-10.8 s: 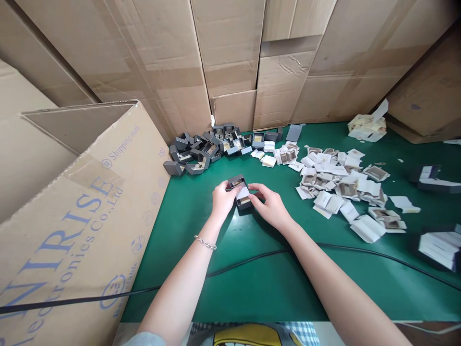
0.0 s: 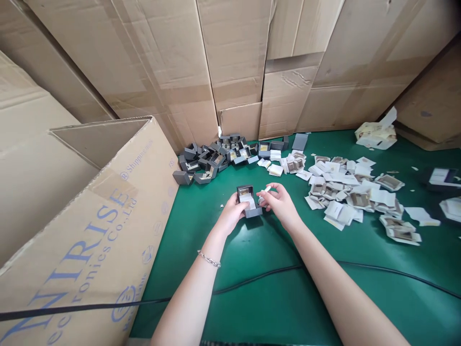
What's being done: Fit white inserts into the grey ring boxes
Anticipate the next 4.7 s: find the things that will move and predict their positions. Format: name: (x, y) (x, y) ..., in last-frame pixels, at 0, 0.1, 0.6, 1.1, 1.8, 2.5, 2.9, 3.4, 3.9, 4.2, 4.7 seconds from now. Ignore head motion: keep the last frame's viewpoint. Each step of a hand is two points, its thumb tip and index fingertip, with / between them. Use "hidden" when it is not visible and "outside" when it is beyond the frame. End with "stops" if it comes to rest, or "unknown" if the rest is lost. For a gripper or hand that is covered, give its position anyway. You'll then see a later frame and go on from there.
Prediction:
grey ring box: (249, 202) (253, 206) (254, 207) (252, 207) (245, 196) (287, 219) (263, 204) (256, 205) (260, 208) (264, 214) (262, 206)
flat white lid liner: (265, 191) (264, 192) (253, 198) (254, 194) (275, 179) (276, 179) (269, 182) (254, 196) (256, 197) (260, 204) (255, 196)
left hand: (249, 203)/(249, 192) (252, 205)/(252, 194) (252, 206)/(253, 196) (249, 206)/(253, 195) (242, 195)/(239, 186) (266, 213)/(275, 210) (254, 200)/(264, 202) (250, 202)/(258, 200) (254, 207)/(262, 204) (258, 216)/(265, 202) (255, 204)/(256, 195)
right hand: (260, 191)/(267, 187) (258, 194)/(267, 187) (260, 198)/(258, 198) (264, 192)/(262, 194) (279, 184)/(277, 187) (286, 182)/(285, 184) (280, 187)/(277, 189) (263, 196)/(260, 197) (264, 195)/(262, 192) (259, 198)/(257, 196) (261, 195)/(262, 184)

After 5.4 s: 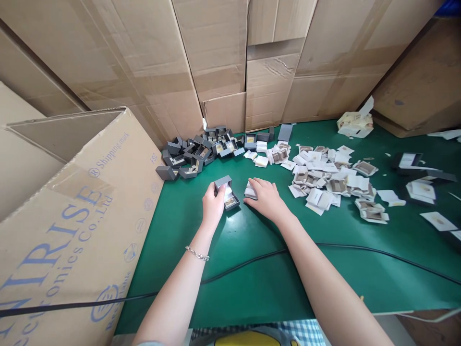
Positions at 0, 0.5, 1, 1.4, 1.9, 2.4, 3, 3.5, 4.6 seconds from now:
grey ring box: (228, 194) (228, 195) (224, 190) (214, 187) stops
white slotted ring insert: (251, 190) (253, 193) (254, 188) (247, 182) (224, 199) (224, 195) (229, 189) (226, 191) (227, 192)
flat white lid liner: (225, 189) (226, 190) (219, 184) stops
left hand: (224, 185)/(224, 184) (226, 187)/(214, 177) (219, 184)/(203, 174) (215, 182)/(214, 176) (220, 184)/(235, 190) (223, 187)/(234, 186) (233, 194)/(233, 180) (211, 186)/(236, 180) (211, 182)/(218, 185)
right hand: (247, 196)/(248, 180) (251, 196)/(250, 179) (254, 192)/(250, 176) (245, 190)/(242, 173) (231, 205)/(224, 186) (231, 203)/(228, 177) (233, 198)/(233, 181) (232, 199)/(232, 181) (230, 200)/(230, 184)

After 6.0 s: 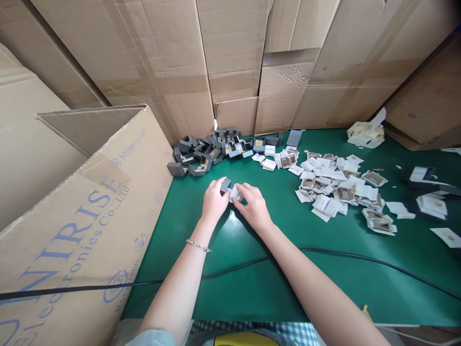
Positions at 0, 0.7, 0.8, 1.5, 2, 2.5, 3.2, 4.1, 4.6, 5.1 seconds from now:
grey ring box: (229, 190) (231, 190) (231, 190) (241, 184) (242, 184) (246, 184) (249, 184) (249, 187) stops
white slotted ring insert: (236, 194) (237, 197) (237, 198) (245, 191) (246, 191) (250, 192) stops
left hand: (225, 190)/(227, 178) (227, 190)/(229, 180) (228, 190)/(228, 180) (239, 194)/(243, 189) (239, 193)/(243, 189) (245, 191)/(247, 189) (250, 193)/(247, 189) (248, 197)/(246, 189) (249, 197)/(249, 195) (229, 186)/(235, 184)
right hand: (236, 199)/(233, 186) (235, 201)/(232, 191) (236, 200)/(233, 192) (246, 192)/(245, 185) (246, 194)/(246, 183) (247, 193)/(247, 187) (251, 189)/(248, 188) (258, 187)/(254, 187) (256, 193)/(253, 194) (260, 182)/(266, 165)

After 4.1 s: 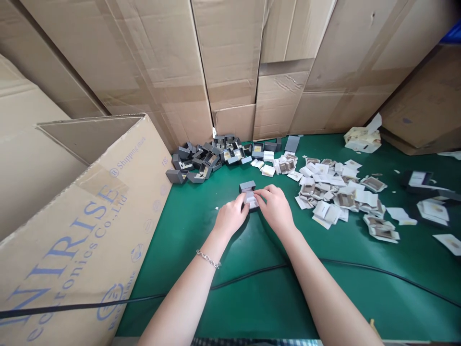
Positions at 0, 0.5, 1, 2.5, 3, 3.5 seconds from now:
left hand: (247, 203)/(245, 195) (248, 203)/(248, 201) (228, 193)/(235, 191) (237, 204)/(247, 203) (240, 205)/(248, 205) (231, 202)/(235, 188)
right hand: (257, 193)/(254, 193) (256, 200)/(253, 201) (259, 189)/(265, 171) unknown

